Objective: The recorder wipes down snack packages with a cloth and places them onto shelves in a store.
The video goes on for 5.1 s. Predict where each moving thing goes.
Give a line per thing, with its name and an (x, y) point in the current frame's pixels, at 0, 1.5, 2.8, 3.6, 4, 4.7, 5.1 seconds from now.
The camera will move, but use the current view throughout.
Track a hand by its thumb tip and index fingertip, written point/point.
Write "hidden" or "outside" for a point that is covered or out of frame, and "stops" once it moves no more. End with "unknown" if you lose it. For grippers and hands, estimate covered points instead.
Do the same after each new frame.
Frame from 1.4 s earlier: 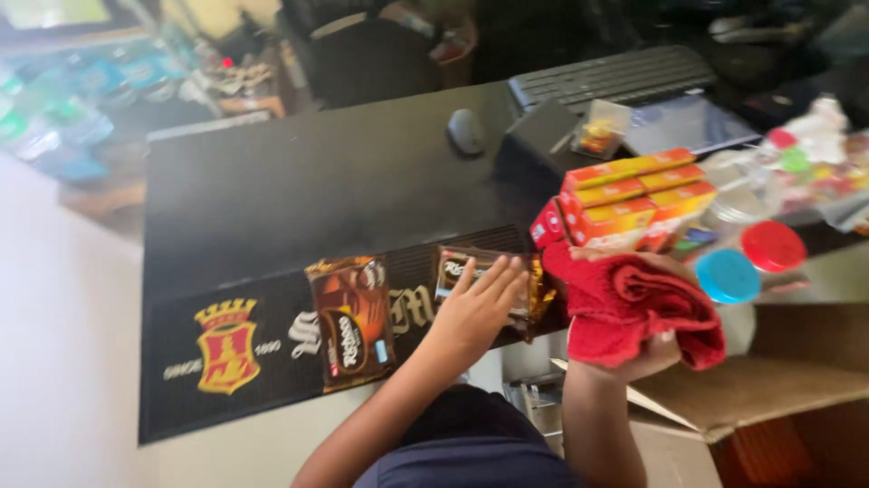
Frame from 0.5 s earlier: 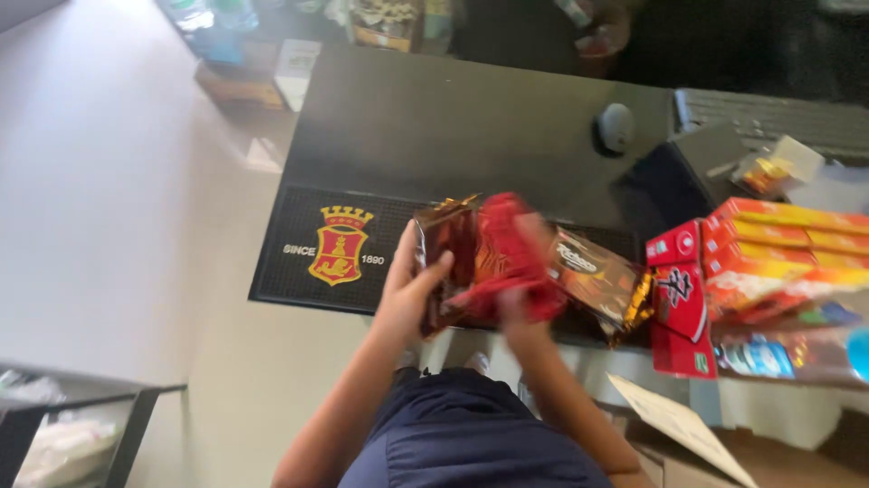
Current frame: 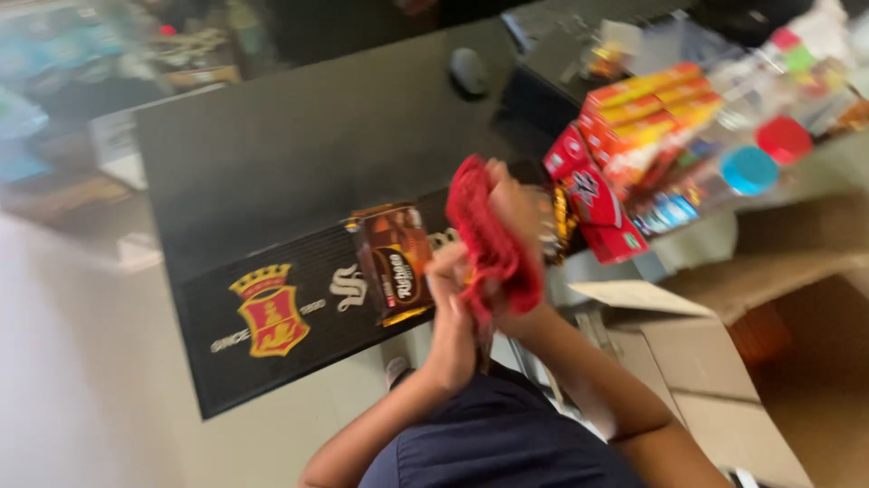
red cloth: (489, 241) (451, 310) (658, 286) (415, 261) (436, 218) (511, 259) (516, 241)
brown Richoco wafer packet: (478, 319) (435, 223) (560, 232) (606, 242) stops
brown Richoco wafer packet: (395, 263) (395, 263) (395, 263) (381, 266) (458, 327) (470, 249) (518, 274)
left hand: (445, 296)/(454, 251) (438, 293)/(433, 237) (508, 240)/(516, 182) (410, 278)/(377, 244) (402, 304)/(421, 229) (462, 261)/(424, 212) (517, 323)/(477, 214)
right hand: (488, 277)/(506, 186) (444, 348)/(431, 318) (665, 293)/(700, 263) (427, 313)/(429, 248) (437, 263)/(441, 181) (504, 277)/(505, 229) (488, 325)/(506, 247)

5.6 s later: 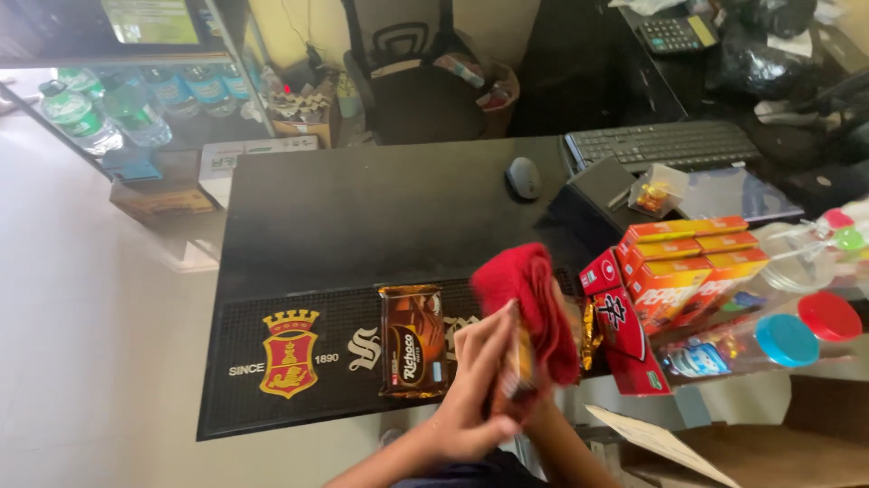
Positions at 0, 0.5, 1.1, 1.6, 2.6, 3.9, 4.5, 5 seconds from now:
red cloth: (532, 301) (600, 380) (612, 331) (471, 297) (442, 358) (561, 334) (501, 316) (598, 341)
brown Richoco wafer packet: (516, 363) (526, 266) (507, 300) (546, 307) stops
brown Richoco wafer packet: (411, 340) (411, 340) (411, 340) (411, 340) (418, 290) (427, 331) (444, 302) (517, 322)
left hand: (508, 403)/(497, 313) (523, 331)/(523, 232) (495, 326)/(507, 284) (386, 304)/(392, 297) (399, 319)/(437, 292) (422, 323)/(404, 261) (473, 392)/(439, 261) (537, 395)/(523, 282)
right hand: (511, 336)/(488, 321) (641, 401)/(636, 363) (617, 359)/(663, 331) (455, 319)/(472, 274) (423, 369)/(434, 321) (592, 345)/(571, 301) (485, 336)/(475, 303) (597, 352)/(543, 308)

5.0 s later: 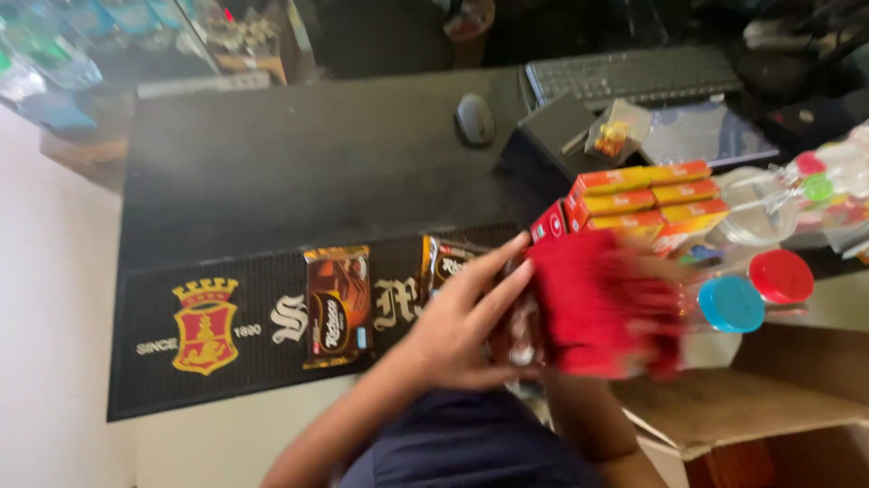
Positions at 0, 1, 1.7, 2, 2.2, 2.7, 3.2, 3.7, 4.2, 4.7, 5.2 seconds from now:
red cloth: (595, 304) (509, 290) (396, 263) (380, 337) (401, 305) (454, 306) (399, 308) (384, 338) (369, 354) (381, 320) (357, 317)
brown Richoco wafer packet: (519, 323) (494, 260) stops
brown Richoco wafer packet: (337, 306) (363, 283) (382, 332) (350, 270) (380, 268) (320, 294) (346, 324) (320, 296) (282, 294) (350, 285) (509, 238)
left hand: (535, 373)/(515, 256) (385, 300)/(318, 253) (356, 283)/(377, 246) (312, 277)/(325, 227) (363, 285)/(372, 255) (272, 269)/(279, 257) (311, 329)/(305, 232) (301, 315)/(286, 224) (239, 269)/(212, 211) (375, 284)/(333, 200) (428, 208)/(419, 160)
right hand: (594, 315)/(534, 273) (489, 279)/(491, 248) (383, 274)/(397, 256) (370, 338)/(386, 317) (378, 323)/(393, 302) (423, 326)/(435, 304) (379, 328)/(379, 294) (369, 365)/(368, 299) (357, 374)/(359, 318) (378, 391)/(369, 315) (543, 266)/(587, 225)

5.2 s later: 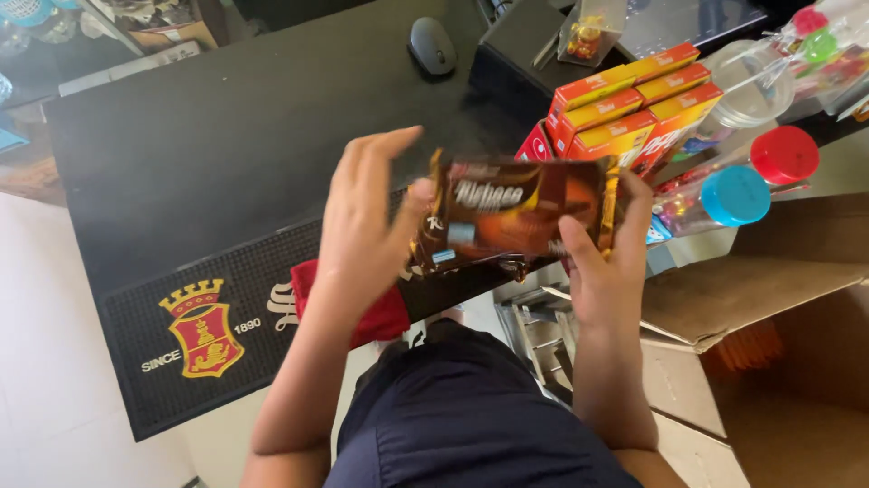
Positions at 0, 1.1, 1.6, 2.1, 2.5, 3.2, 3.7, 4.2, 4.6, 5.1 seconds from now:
brown Richoco wafer packet: (523, 206) (502, 241) hidden hidden hidden hidden hidden hidden hidden hidden
stack of brown Richoco wafer packets: hidden (502, 249) (467, 234) (481, 241) (495, 252) (503, 268) (606, 374) outside outside outside
left hand: (427, 183)/(408, 130) (484, 238)/(453, 175) (460, 291)/(401, 211) (463, 296)/(410, 209) (464, 325)/(411, 203) (473, 310)/(446, 219) (547, 383)/(582, 293) outside outside outside
right hand: (562, 224)/(605, 170) (547, 252)/(553, 229) (494, 275)/(544, 194) (496, 292)/(543, 201) (519, 314)/(572, 199) (508, 313)/(573, 219) (574, 424)/(716, 407) outside outside outside

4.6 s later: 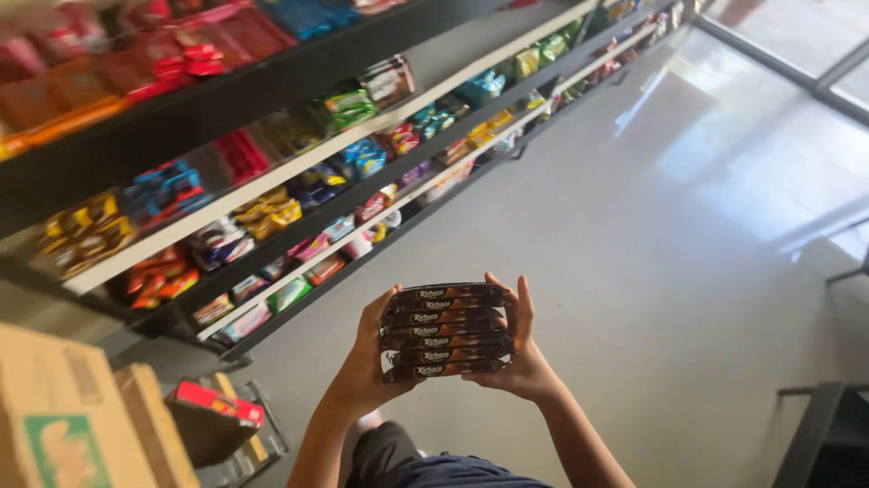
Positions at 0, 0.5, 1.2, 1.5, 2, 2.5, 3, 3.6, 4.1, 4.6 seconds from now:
stack of brown Richoco wafer packets: (445, 331) (556, 147) (518, 81) (509, 64) (475, 49) (453, 61) (459, 64) (481, 64) (487, 27) (487, 27)
left hand: (425, 382)/(395, 290) (501, 235)/(488, 160) (489, 156)/(450, 102) (472, 132)/(431, 97) (432, 93)/(390, 63) (424, 105)/(368, 75) (449, 118)/(436, 102) (450, 131)/(443, 121) (466, 140)/(453, 119) (472, 175)/(459, 160)
right hand: (462, 380)/(525, 277) (530, 242)/(573, 169) (508, 156)/(522, 94) (499, 112)/(489, 58) (459, 69)/(447, 20) (437, 89)/(419, 48) (442, 105)/(430, 64) (456, 126)/(448, 112) (473, 145)/(460, 122) (484, 163)/(473, 148)

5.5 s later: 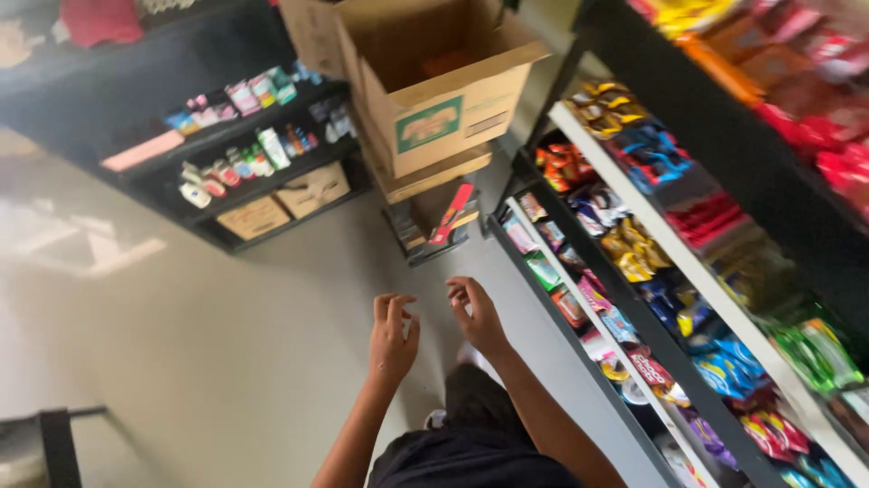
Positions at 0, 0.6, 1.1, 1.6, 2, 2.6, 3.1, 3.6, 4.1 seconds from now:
red cloth: (100, 19) (100, 19) (100, 19) outside outside (436, 59) (434, 78) (441, 79) (450, 73)
left hand: (414, 318)/(411, 299) (370, 219)/(362, 203) (247, 119)/(240, 108) (158, 57)/(131, 34) (224, 74)/(211, 45) (455, 145)/(465, 137) (453, 212)/(469, 211) (452, 214)/(469, 197) (460, 203)/(484, 185)
right hand: (453, 301)/(448, 283) (391, 206)/(379, 203) (310, 108)/(300, 106) (196, 63)/(207, 49) (241, 72)/(258, 33) (457, 121)/(491, 88) (436, 138)/(473, 114) (440, 139)/(477, 114) (447, 134)/(482, 108)

